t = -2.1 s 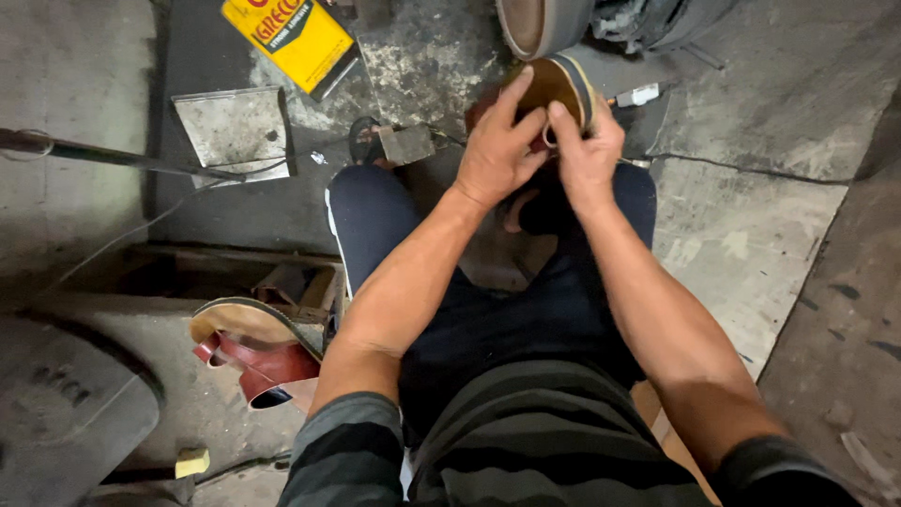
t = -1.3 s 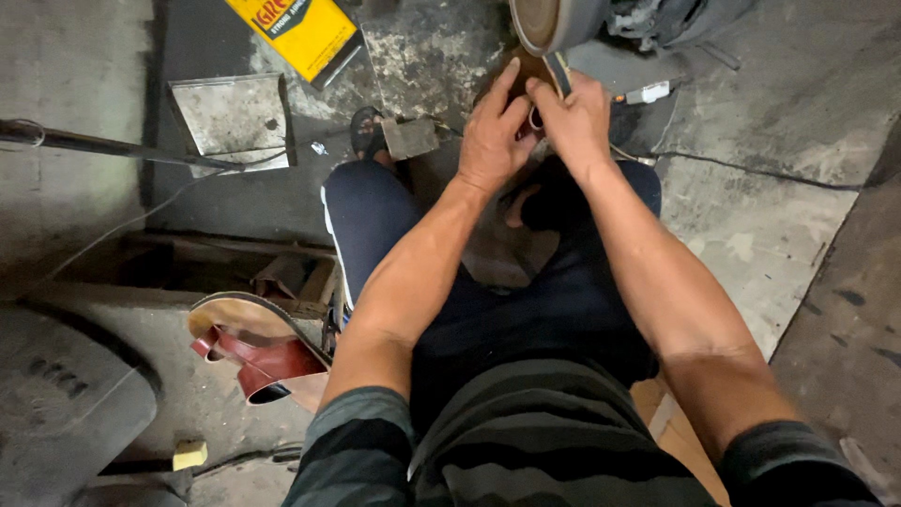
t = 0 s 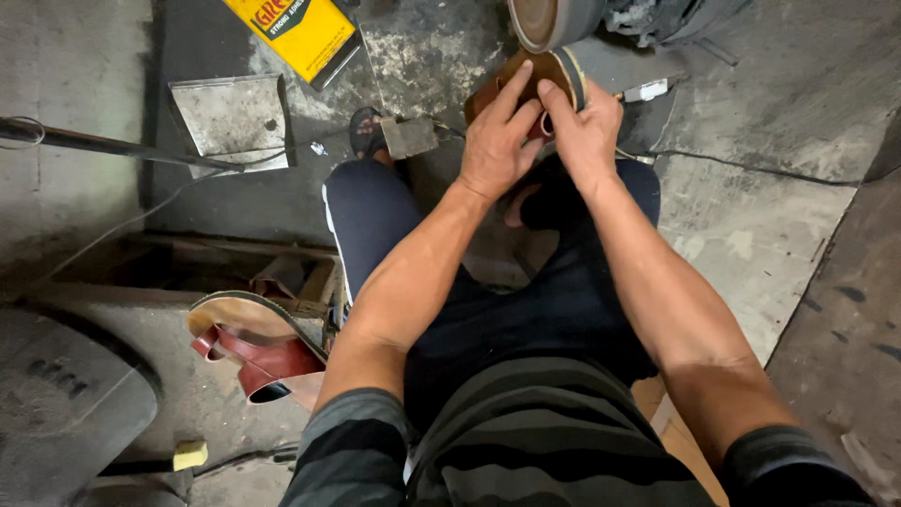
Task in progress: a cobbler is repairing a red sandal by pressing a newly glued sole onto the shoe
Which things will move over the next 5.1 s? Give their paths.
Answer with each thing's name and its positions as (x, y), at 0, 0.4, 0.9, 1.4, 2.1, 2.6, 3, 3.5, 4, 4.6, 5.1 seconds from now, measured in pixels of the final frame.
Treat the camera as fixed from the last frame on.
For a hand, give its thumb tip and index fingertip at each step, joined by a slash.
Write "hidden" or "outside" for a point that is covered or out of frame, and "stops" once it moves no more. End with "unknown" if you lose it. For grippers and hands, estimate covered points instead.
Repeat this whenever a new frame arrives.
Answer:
red-strapped sandal with brown sole: (529, 90) (523, 89) (502, 79) (513, 82) (524, 88) (527, 86) (550, 101) (543, 119) (529, 107) (521, 105) (523, 101)
left hand: (539, 135)/(538, 106) (541, 126)/(557, 107) (519, 125)/(512, 105) (525, 127)/(521, 113) (531, 126)/(524, 101) (532, 128)/(527, 101) (574, 156)/(559, 114) (486, 103)/(476, 126) (473, 108)/(493, 119) (499, 146)/(518, 153) (502, 135)/(513, 138)
right hand: (547, 85)/(559, 109) (560, 106)/(565, 109) (518, 80)/(530, 99) (533, 87)/(531, 91) (527, 68)/(527, 91) (533, 74)/(544, 110) (590, 93)/(587, 102) (629, 89)/(612, 86) (554, 96)/(552, 100) (537, 78)/(551, 94) (544, 87)/(557, 109)

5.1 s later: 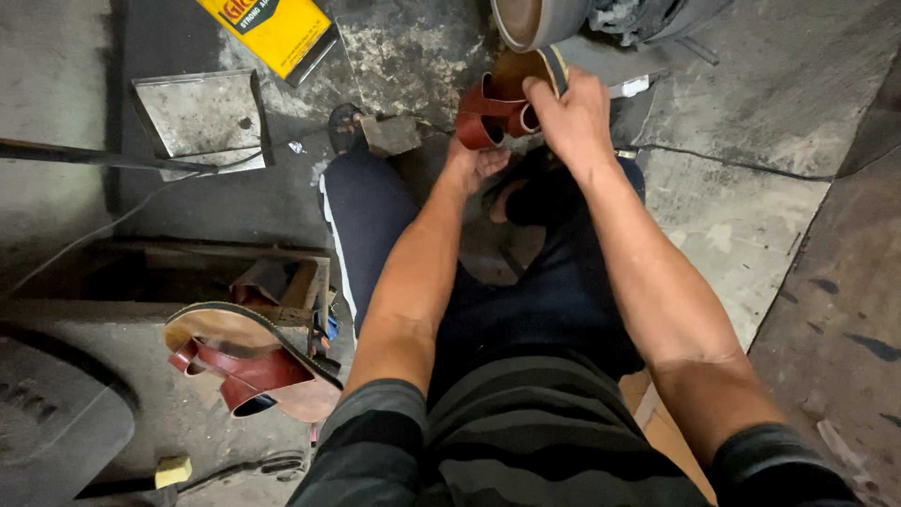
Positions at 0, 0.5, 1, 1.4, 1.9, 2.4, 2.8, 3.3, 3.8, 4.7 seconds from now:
red-strapped sandal with brown sole: (510, 96) (513, 96) (518, 94) (526, 95) (538, 102) (516, 93) (506, 84) (515, 94) (509, 91) (524, 93)
left hand: (488, 130)/(499, 132) (481, 119)/(495, 119) (486, 105)/(491, 101) (487, 95)/(487, 88) (469, 51)/(499, 58) (483, 67)/(474, 51) (477, 71)/(478, 63) (487, 78)/(484, 72) (480, 86)/(498, 92) (493, 76)/(490, 67)
right hand: (532, 82)/(546, 105) (541, 87)/(546, 103) (553, 94)/(562, 116) (561, 103)/(563, 109) (578, 128)/(587, 105) (553, 107)/(553, 94) (536, 89)/(540, 94) (550, 96)/(553, 103) (530, 85)/(541, 98) (556, 108)/(559, 108)

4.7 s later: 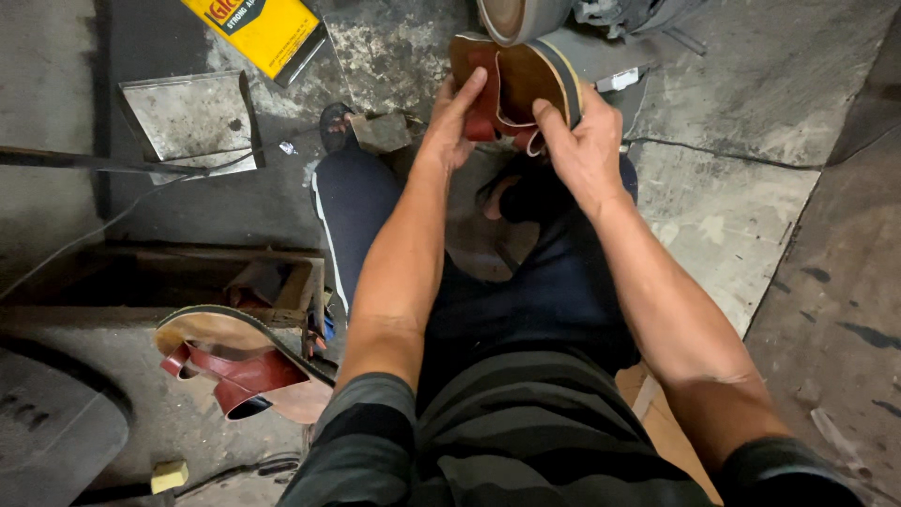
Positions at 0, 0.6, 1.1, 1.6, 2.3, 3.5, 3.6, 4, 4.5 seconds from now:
red-strapped sandal with brown sole: (512, 90) (531, 95) (552, 115) (570, 132) (574, 134) (556, 112) (562, 116) (536, 88) (541, 88)
left hand: (481, 74)/(479, 64) (494, 74)/(482, 52) (517, 93)/(491, 50) (544, 122)/(511, 55) (548, 129)/(507, 57) (527, 94)/(493, 47) (531, 99)/(497, 52) (506, 75)/(486, 47) (507, 73)/(489, 45)
right hand: (544, 104)/(547, 105) (562, 129)/(569, 109) (581, 162)/(593, 143) (602, 197)/(610, 170) (605, 205)/(616, 165) (588, 158)/(595, 123) (592, 160)/(599, 120) (568, 121)/(567, 103) (571, 121)/(571, 99)

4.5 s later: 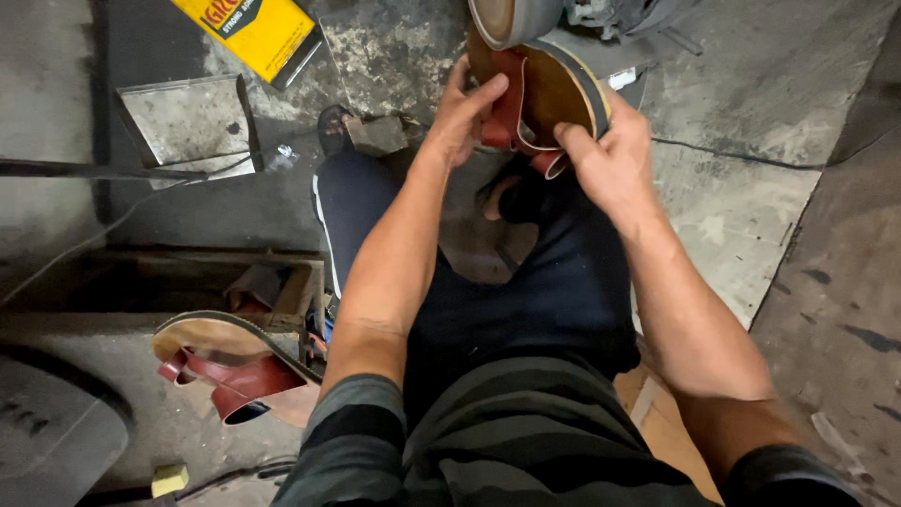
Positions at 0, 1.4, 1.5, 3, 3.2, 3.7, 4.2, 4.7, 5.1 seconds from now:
red-strapped sandal with brown sole: (535, 93) (524, 90) (520, 92) (517, 89) (524, 91) (522, 89) (482, 89) (469, 86) (486, 86)
left hand: (502, 78)/(484, 49) (488, 79)/(461, 58) (485, 80)/(457, 61) (485, 75)/(465, 59) (486, 76)/(459, 61) (489, 77)/(474, 51) (453, 83)/(446, 75) (441, 86)/(439, 80) (458, 80)/(453, 73)
right hand: (565, 128)/(564, 105) (555, 119)/(553, 93) (551, 119)/(547, 90) (548, 110)/(547, 85) (553, 114)/(553, 92) (555, 120)/(558, 90) (510, 95)/(508, 90) (495, 86)/(495, 82) (512, 92)/(514, 85)

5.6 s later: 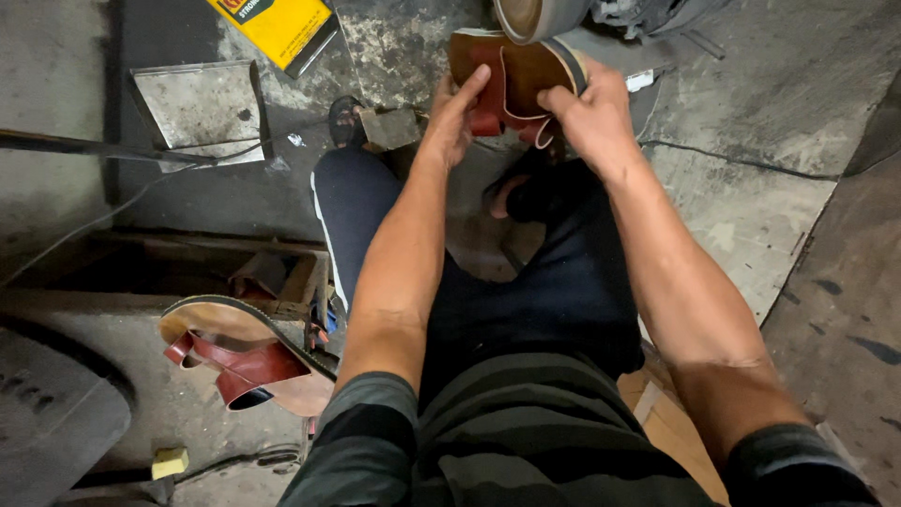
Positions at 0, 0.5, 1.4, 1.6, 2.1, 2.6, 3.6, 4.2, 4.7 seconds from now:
red-strapped sandal with brown sole: (512, 82) (526, 85) (503, 94) (499, 91) (499, 91) (508, 89) (517, 88) (525, 86) (533, 91)
left hand: (482, 71)/(476, 61) (495, 70)/(485, 54) (473, 109)/(501, 146) (469, 109)/(492, 153) (467, 105)/(489, 137) (472, 102)/(489, 122) (480, 88)/(494, 104) (489, 81)/(482, 83) (493, 78)/(484, 72)
right hand: (544, 95)/(541, 79) (557, 106)/(557, 84) (518, 76)/(529, 86) (507, 63)/(525, 81) (514, 65)/(531, 81) (526, 74)/(538, 87) (543, 88)/(547, 102) (557, 99)/(556, 97) (566, 110)/(565, 89)

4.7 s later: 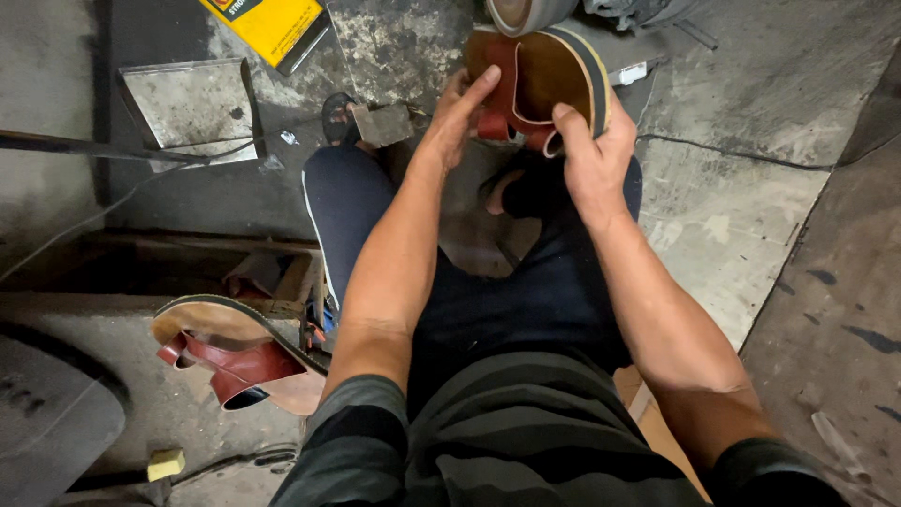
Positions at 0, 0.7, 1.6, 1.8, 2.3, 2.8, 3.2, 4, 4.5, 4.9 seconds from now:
red-strapped sandal with brown sole: (532, 87) (533, 93) (519, 77) (529, 78) (557, 93) (505, 78) (488, 77) (521, 79) (540, 85) (575, 124)
left hand: (491, 74)/(482, 68) (498, 83)/(474, 45) (487, 64)/(471, 50) (494, 66)/(464, 38) (523, 83)/(492, 42) (471, 76)/(465, 61) (457, 78)/(455, 86) (488, 74)/(473, 62) (506, 76)/(490, 51) (525, 94)/(494, 53)
right hand: (565, 106)/(564, 84) (565, 134)/(563, 102) (550, 95)/(545, 74) (561, 104)/(560, 83) (594, 130)/(598, 89) (532, 92)/(539, 84) (509, 75)/(518, 77) (551, 101)/(553, 85) (573, 127)/(572, 92) (614, 182)/(628, 127)

